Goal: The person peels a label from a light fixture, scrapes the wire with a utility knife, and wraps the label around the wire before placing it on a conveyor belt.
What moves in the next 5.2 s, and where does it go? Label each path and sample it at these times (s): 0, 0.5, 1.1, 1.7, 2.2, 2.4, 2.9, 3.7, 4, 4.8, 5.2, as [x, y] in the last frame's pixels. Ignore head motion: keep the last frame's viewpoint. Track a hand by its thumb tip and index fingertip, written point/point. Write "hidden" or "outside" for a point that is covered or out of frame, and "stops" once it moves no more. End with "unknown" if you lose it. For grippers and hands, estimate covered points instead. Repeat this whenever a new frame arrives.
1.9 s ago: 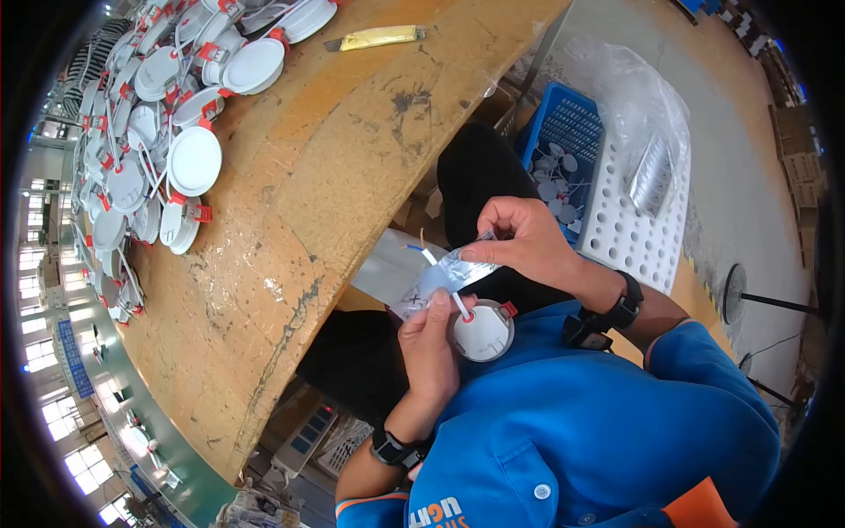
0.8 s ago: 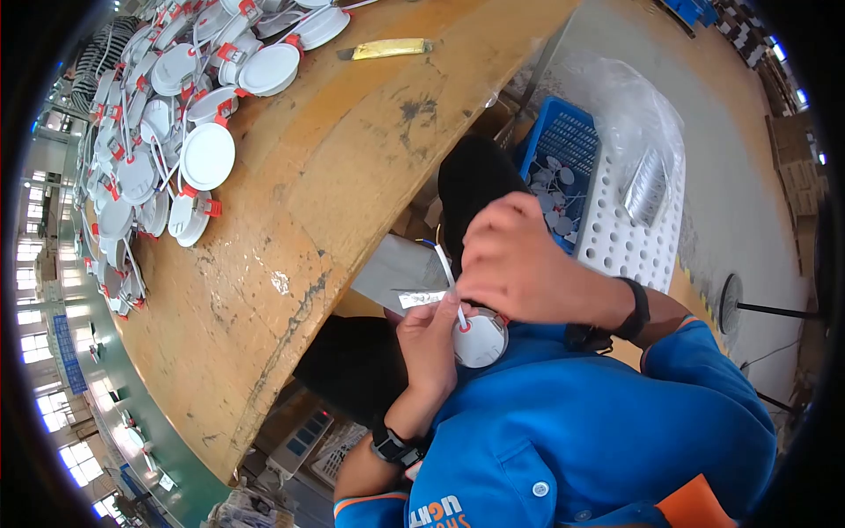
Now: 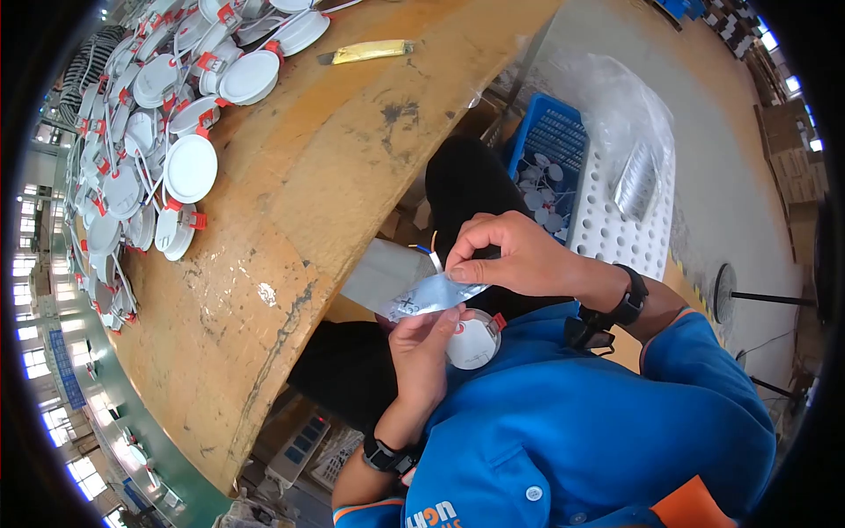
white round downlight with red clips and wire: [473, 341] [470, 338] [470, 336] [471, 341] [483, 351] [484, 356] [408, 326] [414, 317] [415, 313] [423, 309] [425, 305]
silver printed label: [436, 293] [431, 291] [431, 289] [444, 291] [474, 313] [480, 320] [364, 268] [358, 252] stops
left hand: [452, 314]/[454, 302] [439, 303]/[448, 293] [438, 298]/[452, 295] [439, 300]/[456, 298] [456, 317]/[475, 314] [453, 307]/[465, 276] [351, 300]/[373, 278] [346, 294]/[375, 286] [346, 293]/[375, 287] stops
right hand: [456, 279]/[454, 273] [452, 271]/[451, 268] [451, 270]/[450, 267] [459, 277]/[454, 268] [488, 304]/[469, 287] [464, 281]/[463, 258] [351, 229]/[344, 188] [397, 252]/[397, 247] [395, 245]/[400, 238] stops

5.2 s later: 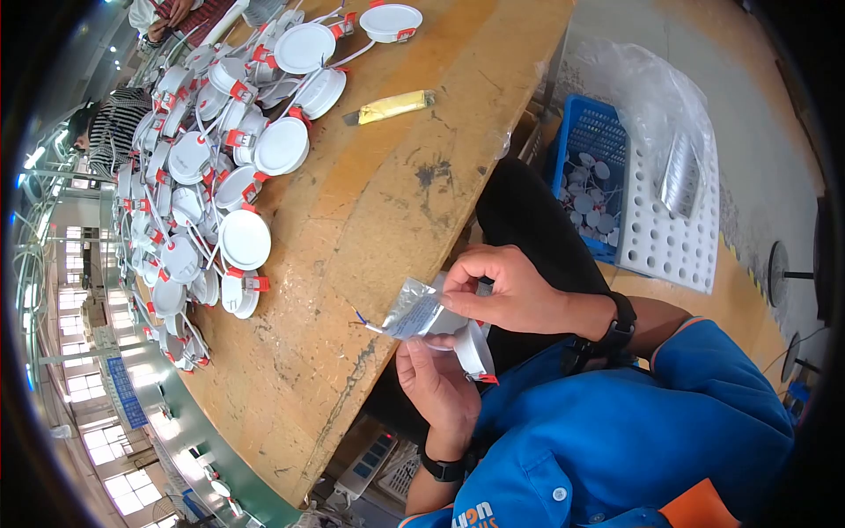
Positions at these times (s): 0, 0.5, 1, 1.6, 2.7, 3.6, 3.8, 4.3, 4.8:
white round downlight with red clips and wire: [474, 351] [472, 349] [488, 370] [536, 365] [520, 390] [515, 376] [519, 376] stops
silver printed label: [416, 312] [417, 310] [454, 342] [544, 314] [515, 324] [499, 354] [493, 345] [498, 332] [499, 329]
left hand: [408, 342]/[426, 335] [411, 342]/[427, 334] [440, 353]/[443, 351] [528, 335]/[522, 335] [506, 344]/[509, 338] [493, 340]/[487, 321] [502, 344]/[495, 324] [507, 344]/[505, 327] [498, 336]/[503, 326]
right hand: [446, 305]/[451, 296] [449, 304]/[454, 297] [505, 357]/[511, 355] [600, 280]/[594, 255] [510, 318]/[510, 309] [503, 347]/[502, 337] [503, 334]/[502, 325] [512, 314]/[512, 308] [512, 312]/[513, 307]

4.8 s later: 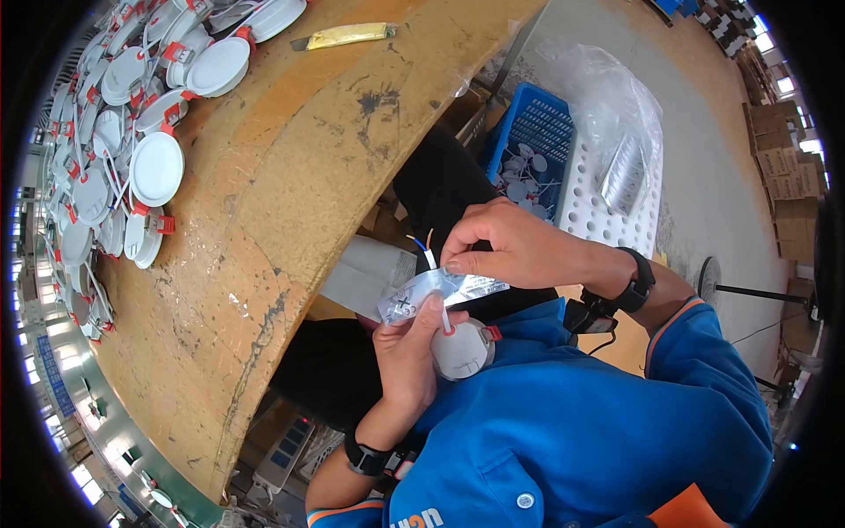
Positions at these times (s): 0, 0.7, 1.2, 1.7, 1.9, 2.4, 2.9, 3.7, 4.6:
white round downlight with red clips and wire: [463, 348] [465, 348] [466, 351] [469, 358] [483, 364] [474, 370] [400, 335] stops
silver printed label: [437, 292] [438, 289] [436, 293] [448, 303] [464, 309] [463, 298] [351, 277] stops
left hand: [435, 299]/[441, 290] [433, 295]/[442, 287] [434, 297]/[444, 295] [440, 316]/[447, 310] [445, 311]/[460, 309] [416, 312]/[413, 280] [333, 317]/[338, 286] [330, 313]/[353, 303] [328, 313]/[353, 302]
right hand: [454, 270]/[454, 267] [453, 268]/[454, 265] [456, 272]/[459, 270] [466, 249]/[442, 230] [474, 303]/[453, 290] [442, 259]/[434, 238] [420, 281]/[395, 248] [382, 276]/[385, 271] [380, 268]/[385, 267]

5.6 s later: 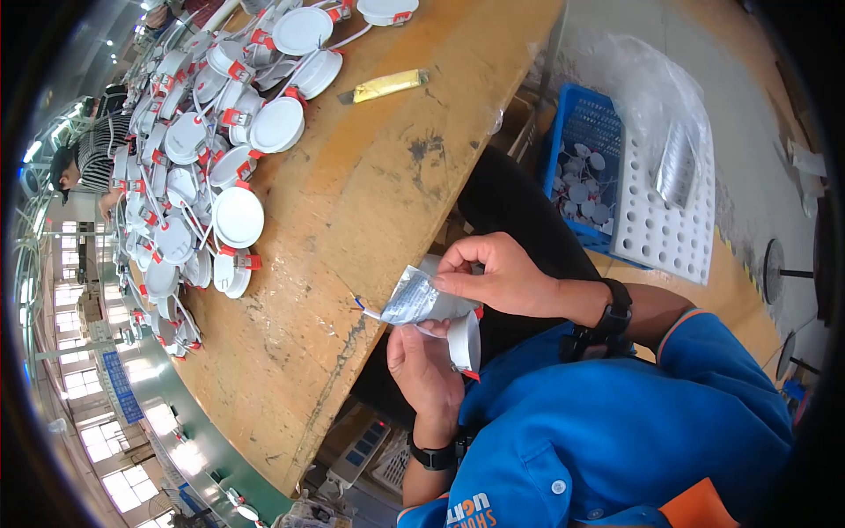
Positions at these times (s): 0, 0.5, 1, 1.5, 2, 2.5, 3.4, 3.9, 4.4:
white round downlight with red clips and wire: [463, 342] [470, 345] [479, 352] [481, 355] [467, 372] [349, 369] [385, 371] [370, 403] [249, 401]
silver printed label: [417, 298] [433, 296] [440, 296] [434, 295] [397, 307] [247, 323] [277, 306] [269, 328] [208, 369]
left hand: [402, 328]/[424, 321] [420, 328]/[433, 319] [429, 329]/[443, 324] [421, 328]/[441, 327] [382, 343]/[406, 332] [257, 367]/[278, 351] [280, 339]/[311, 291] [270, 353]/[298, 326] [223, 366]/[205, 349]
right hand: [439, 286]/[444, 283] [450, 292]/[439, 263] [472, 222]/[467, 222] [478, 259]/[459, 268] [478, 278]/[462, 278] [389, 304]/[374, 291] [301, 340]/[304, 314] [290, 357]/[287, 342] [226, 367]/[214, 370]

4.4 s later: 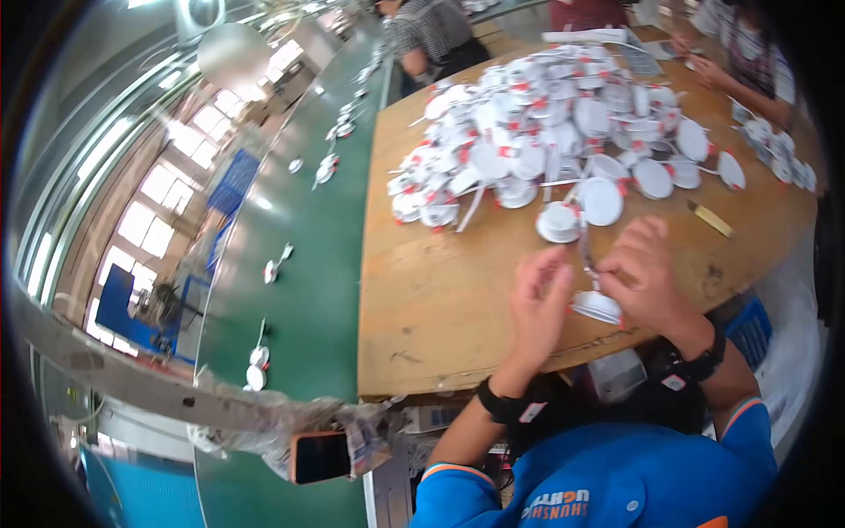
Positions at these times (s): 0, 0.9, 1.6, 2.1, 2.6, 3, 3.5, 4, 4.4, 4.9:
white round downlight with red clips and wire: [598, 308] [579, 287] [617, 318] [620, 311] [615, 308] [597, 310] [610, 298] [634, 318] [665, 313] [660, 324]
silver printed label: [589, 264] [544, 245] [574, 277] [591, 265] [597, 271] [589, 276] [583, 280] [668, 347] [674, 329] [687, 298]
left hand: [572, 272]/[563, 250] [545, 266]/[542, 259] [565, 294]/[564, 291] [587, 291]/[586, 291] [585, 286]/[581, 284] [554, 305]/[549, 307] [556, 315]/[557, 309] [618, 350]/[621, 344] [632, 357]/[637, 353] [627, 337]/[634, 324]
right hand: [602, 276]/[612, 271] [563, 263]/[570, 258] [596, 289]/[601, 284] [615, 294]/[623, 266] [616, 264]/[622, 261] [620, 244]/[624, 242] [634, 222]/[632, 226] [724, 355]/[719, 322] [707, 342]/[705, 338] [705, 294]/[700, 291]

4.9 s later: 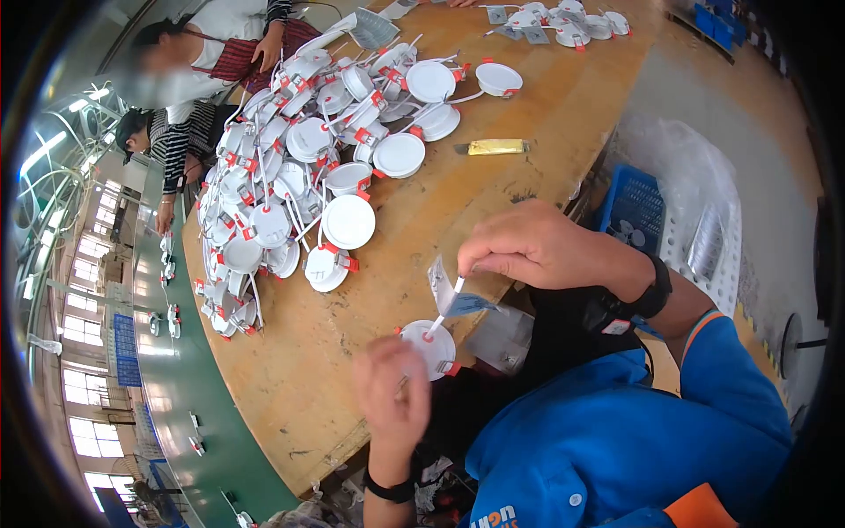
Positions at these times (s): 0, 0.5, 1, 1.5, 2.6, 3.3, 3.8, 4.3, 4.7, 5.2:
white round downlight with red clips and wire: [426, 350] [572, 396] [565, 381] [559, 385] [553, 388] [560, 385] stops
silver printed label: [453, 296] [559, 347] [539, 342] [536, 337] [514, 349] [535, 348] [535, 341] stops
left hand: [425, 360]/[422, 345] [552, 379]/[555, 370] [548, 352]/[552, 348] [542, 350]/[547, 348] [527, 350]/[531, 349] [545, 357]/[540, 343] [541, 353]/[547, 344] [537, 349]/[549, 346] stops
right hand: [479, 272]/[470, 273] [546, 315]/[539, 320] [581, 302]/[558, 276] [586, 263]/[580, 255] [549, 358]/[550, 353] [552, 337]/[549, 331] [556, 325]/[553, 321] stops

